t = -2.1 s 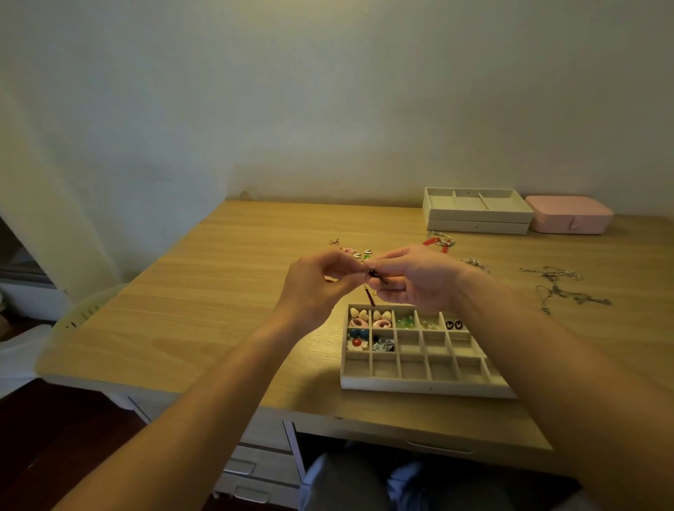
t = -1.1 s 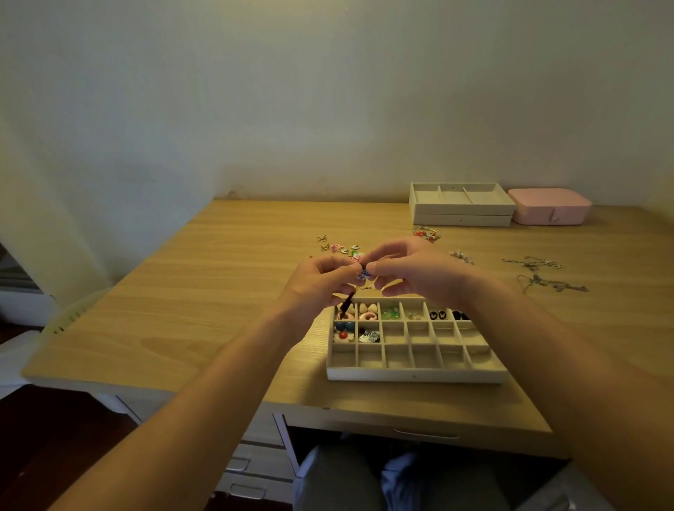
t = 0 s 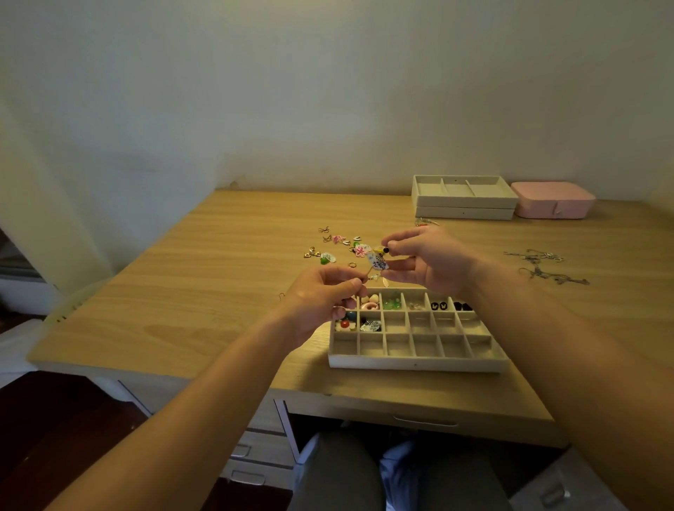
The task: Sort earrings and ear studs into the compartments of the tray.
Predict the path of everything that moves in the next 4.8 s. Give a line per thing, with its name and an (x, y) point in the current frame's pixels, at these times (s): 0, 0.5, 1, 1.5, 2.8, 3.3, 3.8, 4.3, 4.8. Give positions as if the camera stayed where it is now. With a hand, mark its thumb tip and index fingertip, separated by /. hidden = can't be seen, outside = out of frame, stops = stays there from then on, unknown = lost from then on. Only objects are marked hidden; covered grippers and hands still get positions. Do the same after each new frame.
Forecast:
blue-and-white earring with dark tassel: (375, 262) (376, 285) (381, 298) (377, 315) (369, 322) stops
left hand: (360, 285)/(366, 281) (362, 306)/(375, 301) (363, 314)/(364, 308) (367, 324)/(376, 318) (343, 305)/(359, 304) (351, 315)/(370, 321) (352, 314)/(367, 324) (349, 318)/(370, 326) (343, 322)/(365, 323)
right hand: (386, 251)/(378, 248) (381, 283)/(379, 272) (388, 293)/(382, 281) (377, 308)/(372, 298) (370, 318)/(364, 310) (370, 314)/(364, 311) (374, 313)/(371, 307) (387, 302)/(370, 308) (388, 307)/(369, 317)

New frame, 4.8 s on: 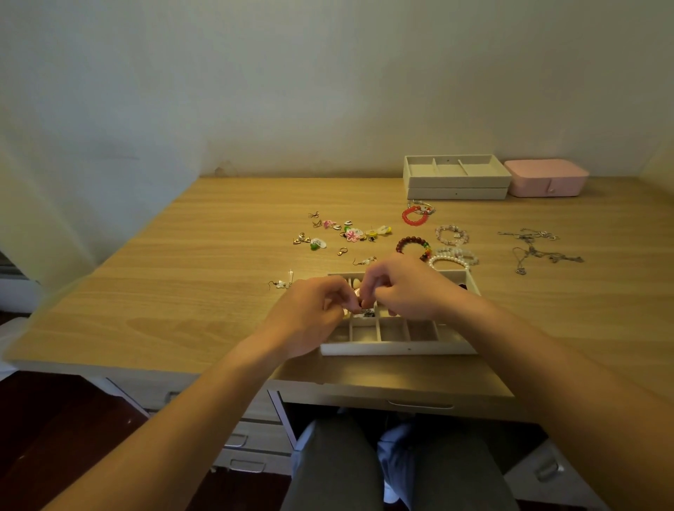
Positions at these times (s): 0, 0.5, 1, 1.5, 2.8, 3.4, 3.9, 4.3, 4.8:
gold dangling earring with white charm: (281, 283) (281, 283) (283, 279) (312, 247) (385, 261) (395, 295) (392, 311) (388, 309) (386, 306)
left hand: (335, 308)/(357, 309) (271, 282)/(272, 268) (286, 285)/(282, 280) (314, 252)/(312, 244) (365, 247)/(366, 237) (382, 273)/(381, 263) (384, 287)/(382, 277) (385, 293)/(381, 282) (383, 296)/(380, 286)
right hand: (380, 291)/(361, 303) (327, 259)/(312, 263) (317, 250)/(301, 255) (313, 259)/(305, 258) (392, 273)/(394, 272) (394, 302)/(391, 298) (395, 307)/(386, 305) (389, 303)/(380, 308) (395, 295)/(383, 303)

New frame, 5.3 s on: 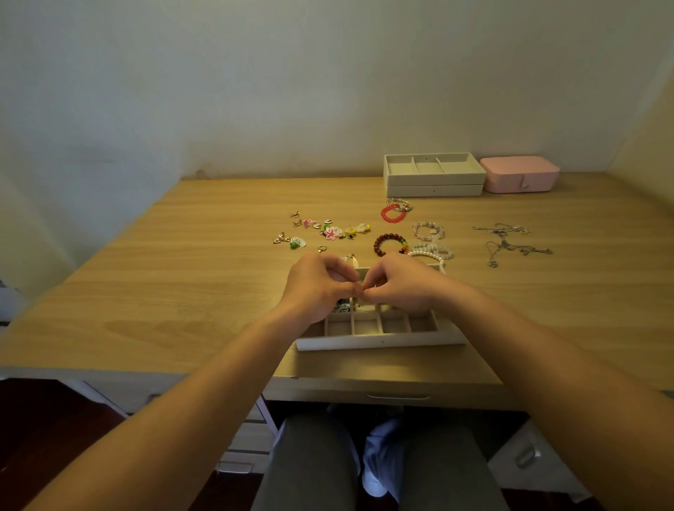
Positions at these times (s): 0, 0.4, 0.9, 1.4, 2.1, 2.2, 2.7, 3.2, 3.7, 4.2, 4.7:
gold dangling earring with white charm: (351, 258) (351, 258) (351, 258) (351, 258) (351, 258) (336, 255) (342, 248) (354, 229) (359, 224) (366, 257) (365, 283)
left hand: (364, 292)/(358, 281) (341, 284)/(356, 287) (346, 293)/(365, 298) (348, 294)/(366, 302) (324, 232)/(336, 231) (323, 228)/(334, 227) (322, 232)/(330, 228) (350, 226)/(353, 228) (363, 238)/(361, 231) (360, 268)/(353, 265) (351, 297)/(355, 290)
right hand: (356, 296)/(357, 300) (363, 297)/(362, 298) (368, 285)/(359, 289) (372, 286)/(358, 296) (341, 258)/(338, 249) (337, 263)/(337, 254) (333, 243)/(337, 250) (353, 220)/(351, 218) (360, 218)/(357, 208) (374, 250)/(373, 233) (377, 285)/(369, 267)

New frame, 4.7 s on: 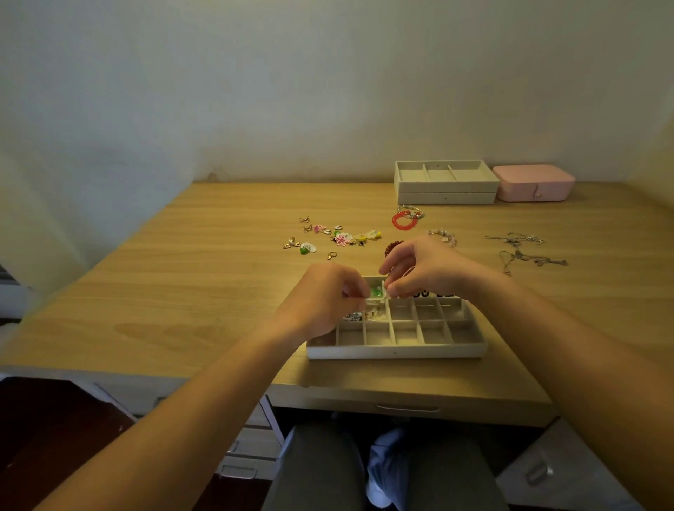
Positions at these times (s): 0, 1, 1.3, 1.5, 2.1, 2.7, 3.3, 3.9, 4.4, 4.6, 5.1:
gold dangling earring with white charm: (377, 292) (376, 306) (375, 311) stops
gold hoop earring with black stone: (332, 255) (332, 255) (332, 255) (332, 255) (332, 255) (332, 255) (332, 255) (332, 255) (338, 251) (343, 248) (357, 240)
left hand: (362, 305)/(367, 298) (364, 311)/(374, 316) (364, 309)/(372, 316) (360, 307)/(371, 313) (356, 302)/(372, 309) (361, 305)/(377, 313) (357, 303)/(373, 314) (326, 249)/(329, 242) (339, 242)/(339, 244) (356, 225)/(358, 231) (357, 236)/(353, 236)
right hand: (388, 294)/(380, 275) (378, 303)/(370, 286) (373, 309)/(369, 292) (374, 311)/(370, 290) (378, 292)/(370, 286) (388, 290)/(369, 294) (386, 293)/(370, 309) (361, 237)/(347, 242) (363, 232)/(353, 235) (357, 232)/(351, 230) (361, 241)/(356, 239)

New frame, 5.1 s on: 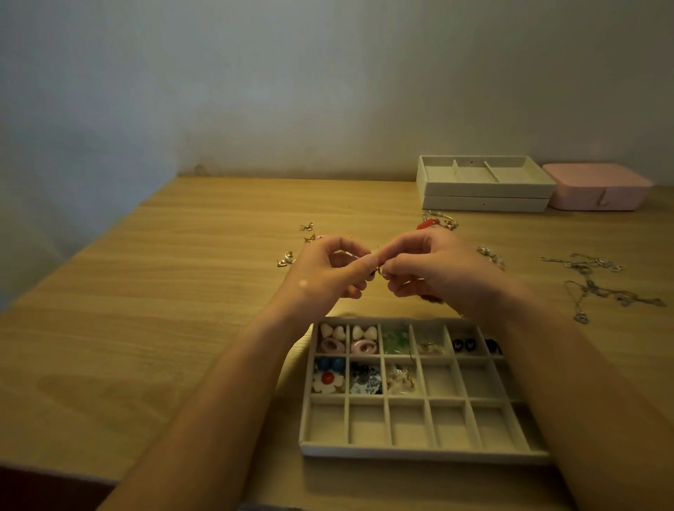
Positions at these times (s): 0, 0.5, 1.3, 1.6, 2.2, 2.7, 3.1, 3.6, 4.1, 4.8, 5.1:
gold hoop earring with black stone: (378, 271) (391, 262) (385, 247) (397, 248) (393, 270) (402, 313) (401, 321) (399, 331) (398, 341) stops
left hand: (377, 261)/(370, 260) (382, 305)/(391, 306) (388, 261)/(388, 237) (392, 257)/(392, 247) (385, 270)/(389, 261) (397, 313)/(402, 305) (390, 326)/(401, 322) (395, 318)/(404, 322) (387, 308)/(397, 307) (330, 292)/(332, 287) (325, 280)/(334, 275)
right hand: (382, 268)/(374, 265) (392, 256)/(383, 253) (389, 254)/(386, 239) (401, 254)/(400, 242) (396, 279)/(391, 271) (396, 329)/(394, 302) (407, 290)/(408, 288) (411, 286)/(410, 287) (414, 283)/(406, 291) (394, 310)/(378, 321) (395, 278)/(381, 283)

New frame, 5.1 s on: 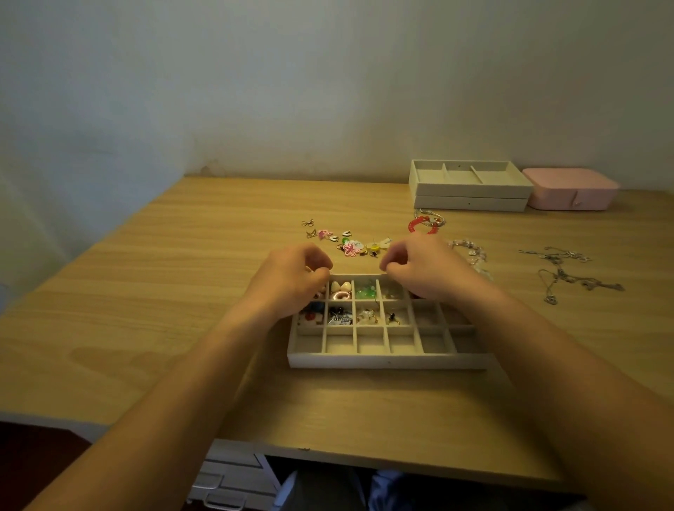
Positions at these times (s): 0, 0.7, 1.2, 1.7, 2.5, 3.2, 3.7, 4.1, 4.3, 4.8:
gold hoop earring with black stone: (341, 248) (341, 248) (338, 245) (354, 241) (391, 232) (404, 248) (402, 249) (399, 270) (400, 295) (397, 317)
left hand: (327, 265)/(334, 262) (329, 223)/(339, 218) (332, 240)/(341, 236) (341, 236)/(342, 236) (389, 224)/(389, 240) (402, 255)/(406, 247) (391, 260)/(391, 249) (396, 268)/(398, 263) (383, 282)/(391, 282) (377, 296)/(391, 297)
right hand: (389, 264)/(376, 269) (358, 247)/(358, 246) (362, 244)/(362, 247) (357, 234)/(360, 238) (397, 229)/(388, 226) (409, 247)/(406, 243) (414, 246)/(400, 239) (402, 276)/(398, 268) (403, 296)/(398, 289) (397, 318)/(388, 312)

